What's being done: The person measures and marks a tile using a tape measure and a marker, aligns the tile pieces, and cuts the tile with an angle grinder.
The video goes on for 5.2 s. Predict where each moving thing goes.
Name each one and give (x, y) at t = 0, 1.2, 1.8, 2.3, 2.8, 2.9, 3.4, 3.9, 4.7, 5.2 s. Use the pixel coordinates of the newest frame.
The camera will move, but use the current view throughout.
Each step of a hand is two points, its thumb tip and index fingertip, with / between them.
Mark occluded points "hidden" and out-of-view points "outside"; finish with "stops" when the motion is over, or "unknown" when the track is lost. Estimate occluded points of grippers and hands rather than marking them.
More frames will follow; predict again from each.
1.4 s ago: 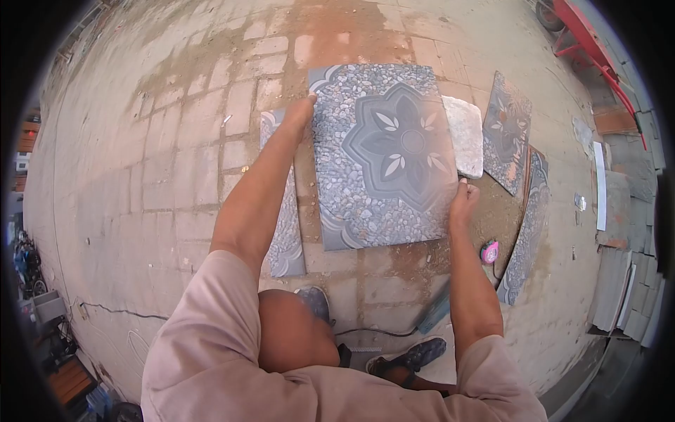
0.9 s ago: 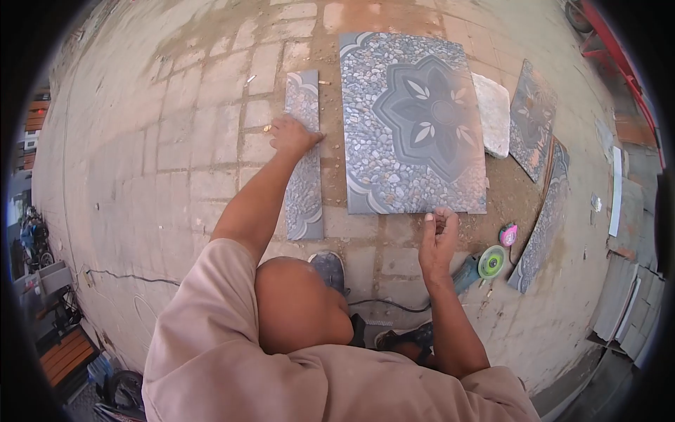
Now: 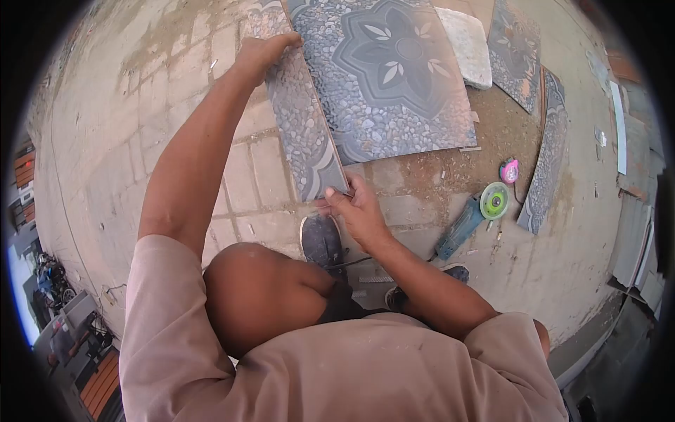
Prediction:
narrow pebble-patterned tile strip: (296, 97) (338, 82) (334, 75) (343, 84) (345, 75) (346, 74) (349, 73) (348, 73) (351, 77) (351, 77)
left hand: (296, 42)/(275, 53) (332, 34)/(291, 36) (327, 41)/(299, 41) (347, 35)/(304, 24) (359, 29)/(302, 21) stops
right hand: (327, 189)/(331, 176) (374, 156)/(377, 164) (379, 150)/(384, 155) (379, 157)/(377, 162) stops

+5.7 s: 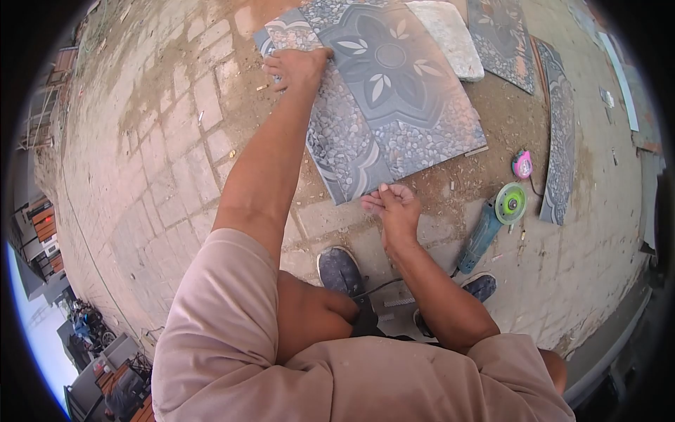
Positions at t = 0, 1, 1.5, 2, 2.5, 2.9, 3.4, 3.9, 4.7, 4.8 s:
narrow pebble-patterned tile strip: (329, 108) (329, 109) (317, 101) stops
teal angle grinder with green disc: (490, 224) (490, 224) (493, 222) (501, 206) (515, 197) (489, 207) (491, 196) (483, 152) (325, 27) (313, 25)
left hand: (331, 52)/(271, 57) (327, 50)/(269, 56) (287, 45)/(259, 59) (226, 66)/(230, 79) (454, 250)/(492, 229) (435, 266)/(461, 245) (421, 258)/(449, 250) (333, 116)/(314, 69) stops
right hand: (383, 184)/(382, 188) (383, 183)/(382, 187) (467, 232)/(500, 240) (476, 216)/(489, 216) (524, 175)/(487, 159) (487, 180)/(452, 164) (471, 188)/(459, 188) (451, 177)/(453, 171) (320, 64)/(335, 56) (308, 60)/(323, 52)

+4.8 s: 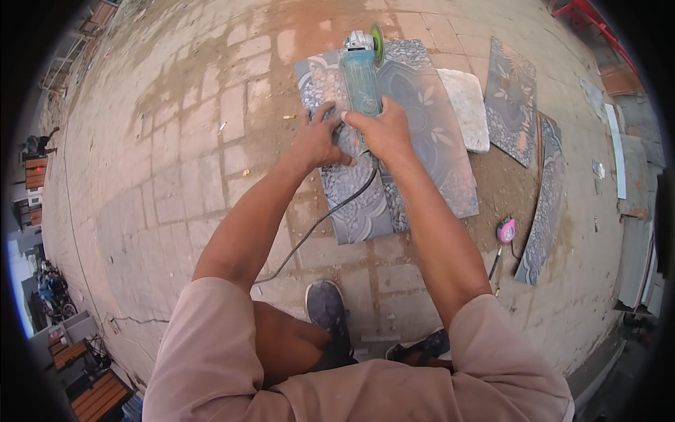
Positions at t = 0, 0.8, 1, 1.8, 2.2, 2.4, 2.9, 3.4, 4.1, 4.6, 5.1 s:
teal angle grinder with green disc: (362, 82) (331, 65) (329, 65) (331, 71) (338, 90) (345, 106) (359, 149) (375, 196) (390, 254) (392, 269) (384, 285)
left hand: (349, 165)/(341, 115) (349, 166)/(333, 125) (350, 165)/(332, 124) (350, 164)/(329, 129) (347, 164)/(333, 126) (340, 159)/(336, 122) (338, 161)/(340, 116) (338, 159)/(346, 113) (348, 162)/(344, 110) (365, 150)/(346, 104) (378, 144)/(348, 103)
right hand: (350, 114)/(362, 108) (321, 90)/(335, 85) (321, 90)/(336, 83) (322, 95)/(339, 93) (334, 118)/(343, 113) (339, 136)/(349, 131) (353, 182)/(358, 171) (366, 229)/(377, 211) (381, 289)/(395, 268) (380, 300)/(398, 277) (374, 320)/(392, 289)

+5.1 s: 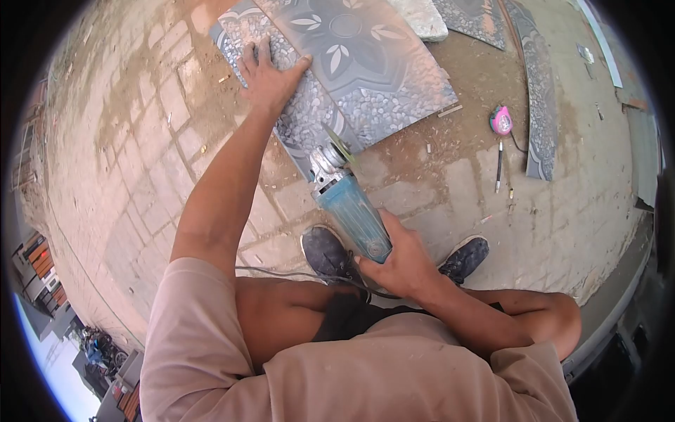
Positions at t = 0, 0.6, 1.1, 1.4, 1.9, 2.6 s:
teal angle grinder with green disc: (352, 211) (357, 213) (358, 214) (361, 213) (363, 210) (327, 137)
left hand: (312, 63)/(266, 37) (312, 62)/(266, 38) (310, 61)/(266, 39) (311, 61)/(266, 40) (309, 60)/(265, 38) (282, 82)/(263, 39)
right hand: (361, 258)/(376, 214) (365, 258)/(381, 213) (369, 258)/(382, 214) (369, 255)/(384, 213) (369, 254)/(383, 210) (333, 190)/(348, 153)

